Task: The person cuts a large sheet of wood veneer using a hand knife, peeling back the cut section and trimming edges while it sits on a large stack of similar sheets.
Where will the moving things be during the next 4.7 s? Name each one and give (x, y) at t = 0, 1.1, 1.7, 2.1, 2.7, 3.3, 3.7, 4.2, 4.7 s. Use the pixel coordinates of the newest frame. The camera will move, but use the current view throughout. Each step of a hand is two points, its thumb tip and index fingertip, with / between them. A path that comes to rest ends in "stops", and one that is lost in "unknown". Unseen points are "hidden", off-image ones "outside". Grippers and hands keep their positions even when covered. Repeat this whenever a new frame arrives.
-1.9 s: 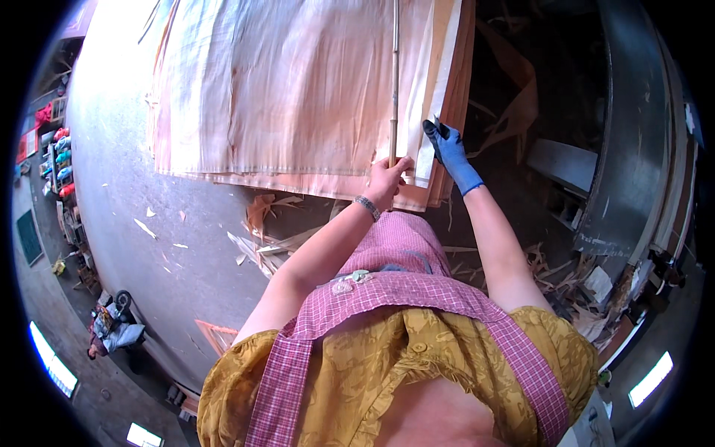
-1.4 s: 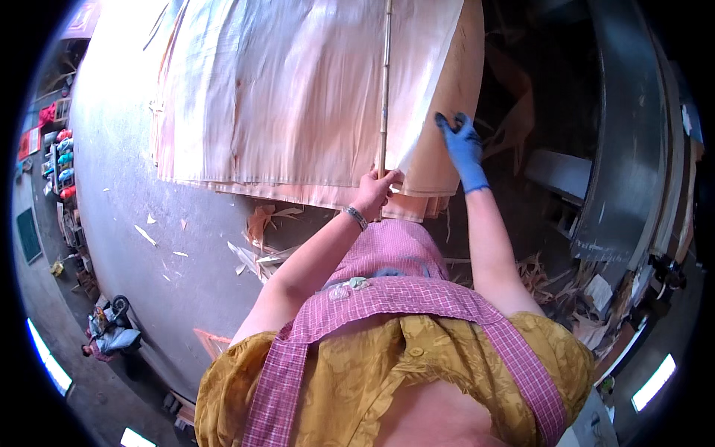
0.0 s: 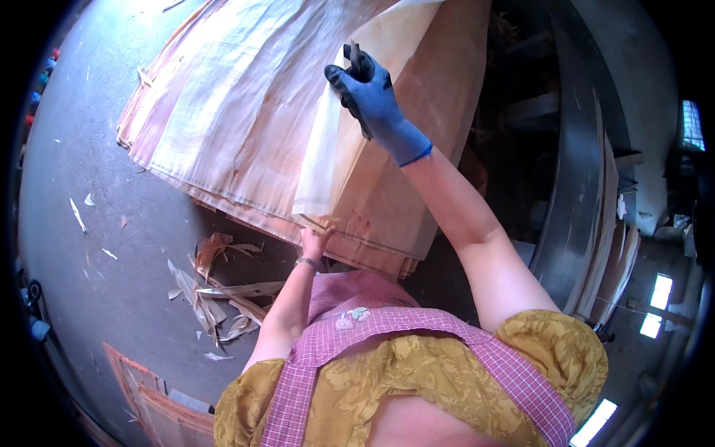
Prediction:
large wood veneer sheet: (330, 117) (284, 90) (358, 100) (414, 142) (535, 219) (585, 231) (587, 231) (579, 221) (575, 225)
thin bamboo stick: hidden hidden (474, 267) (480, 297) (526, 318) (562, 308) (565, 298) (556, 298) (551, 297)
small hand knife: (355, 61) (363, 187) (487, 219) (500, 251) (548, 287) (575, 289) (576, 281) (565, 281) (561, 283)
left hand: (334, 233)/(319, 225) (335, 215)/(336, 222) (266, 210)/(270, 210) (302, 241)/(305, 239) (420, 258)/(418, 260) (518, 245)/(515, 249) (535, 255)/(533, 258) (524, 267)/(521, 270) (524, 270)/(521, 272)
right hand: (330, 69)/(337, 57) (348, 186)/(348, 199) (470, 216)/(478, 213) (490, 252)/(492, 240) (544, 288)/(541, 287) (574, 283)/(571, 284) (574, 278)/(572, 281) (565, 278)/(562, 280) (561, 280)/(556, 279)

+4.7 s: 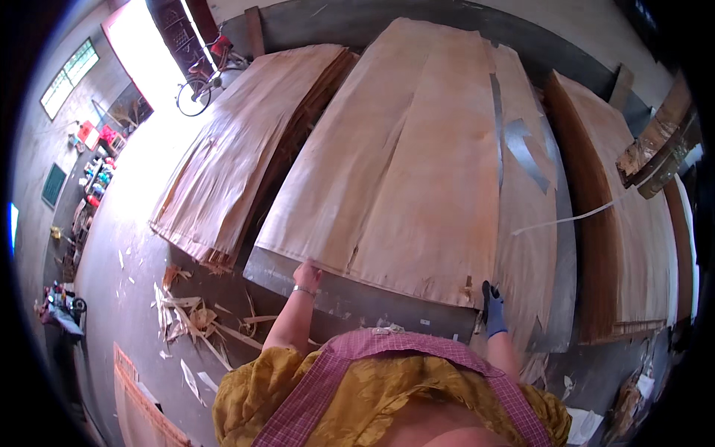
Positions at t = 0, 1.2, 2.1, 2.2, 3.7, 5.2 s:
large wood veneer sheet: (397, 168) (382, 175) (373, 173) (373, 173) (415, 158) (449, 176)
thin bamboo stick: (478, 324) hidden hidden hidden hidden (547, 333)
small hand knife: (495, 291) hidden hidden hidden (474, 328) (542, 361)
left hand: (307, 256)/(311, 262) (322, 266)/(327, 274) (326, 265)/(330, 273) (326, 265)/(330, 273) (321, 265)/(322, 274) (311, 263)/(313, 274)
right hand: (486, 282)/(483, 287) (456, 269)/(461, 277) (439, 263)/(442, 273) (439, 263)/(442, 273) (464, 330)/(473, 328) (537, 355)/(539, 362)

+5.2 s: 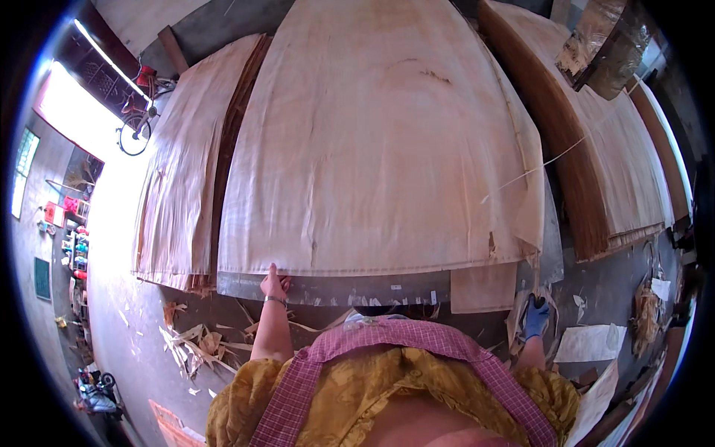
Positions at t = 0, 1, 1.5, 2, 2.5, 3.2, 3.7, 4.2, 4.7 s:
large wood veneer sheet: (374, 134) (359, 158) (359, 175) (297, 154) stops
thin bamboo stick: (535, 274) (422, 200) (378, 164) (386, 161) stops
small hand knife: (540, 301) (446, 245) (418, 243) (392, 265) (337, 340) (236, 358) (226, 335) hidden hidden
left hand: (272, 262)/(278, 271) (278, 263)/(284, 269) (275, 269)/(283, 273) (330, 385)/(332, 390) (311, 386)/(317, 390) (306, 417)/(301, 416) (249, 391)/(249, 390) (242, 382)/(242, 381) (265, 367)/(263, 365)
right hand: (532, 296)/(537, 302) (432, 240)/(433, 247) (405, 241)/(409, 248) (380, 268)/(384, 264) (331, 346)/(334, 341) (236, 359)/(237, 355) (225, 341)/(229, 336) (263, 359)/(265, 352) (328, 352)/(334, 346)

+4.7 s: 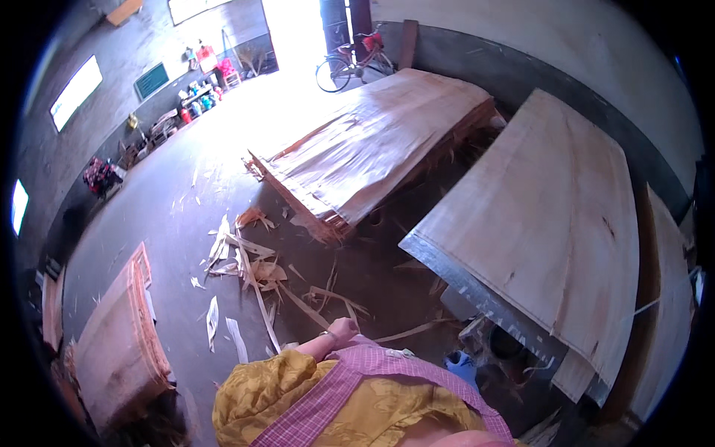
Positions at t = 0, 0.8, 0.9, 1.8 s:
small hand knife: hidden (547, 399) (543, 389) (546, 417)
left hand: (356, 332)/(352, 330) (437, 312)/(430, 315) (439, 315)/(432, 317) (536, 373)/(528, 375)
right hand: (443, 359)/(449, 358) (545, 375)/(545, 387) (553, 382)/(546, 393) (549, 406)/(545, 408)

